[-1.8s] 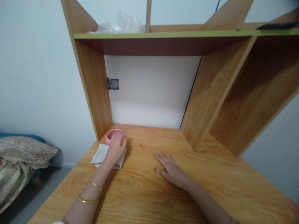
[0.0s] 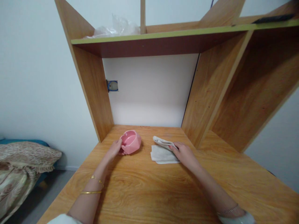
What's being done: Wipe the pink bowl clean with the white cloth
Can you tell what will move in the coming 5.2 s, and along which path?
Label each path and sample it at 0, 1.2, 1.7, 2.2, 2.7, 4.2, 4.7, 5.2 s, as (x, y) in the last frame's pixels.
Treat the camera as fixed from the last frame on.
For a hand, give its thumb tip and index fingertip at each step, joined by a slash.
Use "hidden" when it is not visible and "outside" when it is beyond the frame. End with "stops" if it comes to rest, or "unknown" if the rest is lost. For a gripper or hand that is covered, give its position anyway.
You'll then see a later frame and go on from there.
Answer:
pink bowl: (131, 142) (150, 157) (156, 161) (156, 161) (157, 162) (158, 155) (156, 157) (158, 147)
white cloth: (164, 151) (159, 156) (161, 156) (165, 159) (164, 153) (168, 155) (166, 156) (164, 158)
left hand: (124, 138)/(127, 147) (149, 153)/(149, 145) (154, 160)/(155, 146) (155, 161)/(157, 145) (158, 160)/(158, 143) (161, 164)/(153, 144) (157, 159)/(146, 136) (161, 159)/(148, 140)
right hand: (170, 146)/(169, 149) (158, 155)/(162, 149) (161, 153)/(158, 137) (159, 155)/(166, 139) (163, 154)/(162, 137) (165, 149)/(172, 134) (164, 152)/(165, 137) (163, 148)/(165, 138)

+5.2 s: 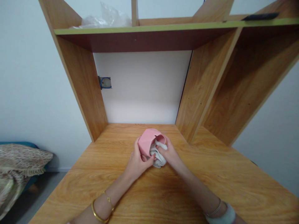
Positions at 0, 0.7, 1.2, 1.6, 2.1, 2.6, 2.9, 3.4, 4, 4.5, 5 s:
pink bowl: (152, 144) (151, 151) (152, 145) (151, 158) (152, 144) (150, 151) (147, 153) (150, 143) (148, 152) (138, 140) (142, 140)
white cloth: (158, 155) (161, 151) (159, 155) (158, 154) (159, 154) (159, 155) (156, 156) (157, 153) (157, 152) (158, 149) (144, 165)
left hand: (155, 156)/(142, 138) (149, 154)/(140, 133) (153, 157)/(141, 134) (149, 164)/(148, 142) (153, 156)/(140, 135) (150, 159)/(144, 137) (144, 156)/(142, 138) (152, 154)/(139, 132) (148, 157)/(144, 139) (133, 139)/(134, 143) (136, 139)/(136, 143)
right hand: (157, 145)/(159, 135) (161, 146)/(162, 132) (157, 146)/(161, 134) (159, 150)/(158, 134) (161, 144)/(163, 133) (158, 147)/(162, 134) (156, 150)/(159, 135) (161, 144)/(163, 134) (158, 146)/(164, 133) (163, 143)/(166, 137) (152, 155)/(147, 147)

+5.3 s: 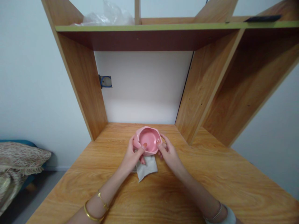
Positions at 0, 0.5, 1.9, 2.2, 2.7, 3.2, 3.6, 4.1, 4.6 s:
pink bowl: (148, 141) (172, 137) (176, 140) stops
white cloth: (145, 167) (145, 167) (142, 162) (148, 156) (158, 153) (156, 157) (140, 164) (140, 164) (153, 163)
left hand: (147, 145)/(139, 136) (141, 144)/(143, 142) (145, 154)/(141, 160) (144, 148)/(153, 151) (139, 164)/(144, 161) (146, 166)/(158, 161) (127, 148)/(130, 152) (124, 146)/(127, 148) (127, 148)/(129, 151)
right hand: (158, 144)/(157, 135) (181, 138)/(178, 134) (144, 167)/(149, 160) (157, 152)/(159, 149) (174, 140)/(175, 141) (171, 142)/(172, 141) (140, 155)/(141, 147) (141, 147)/(141, 149) (164, 160)/(173, 163)

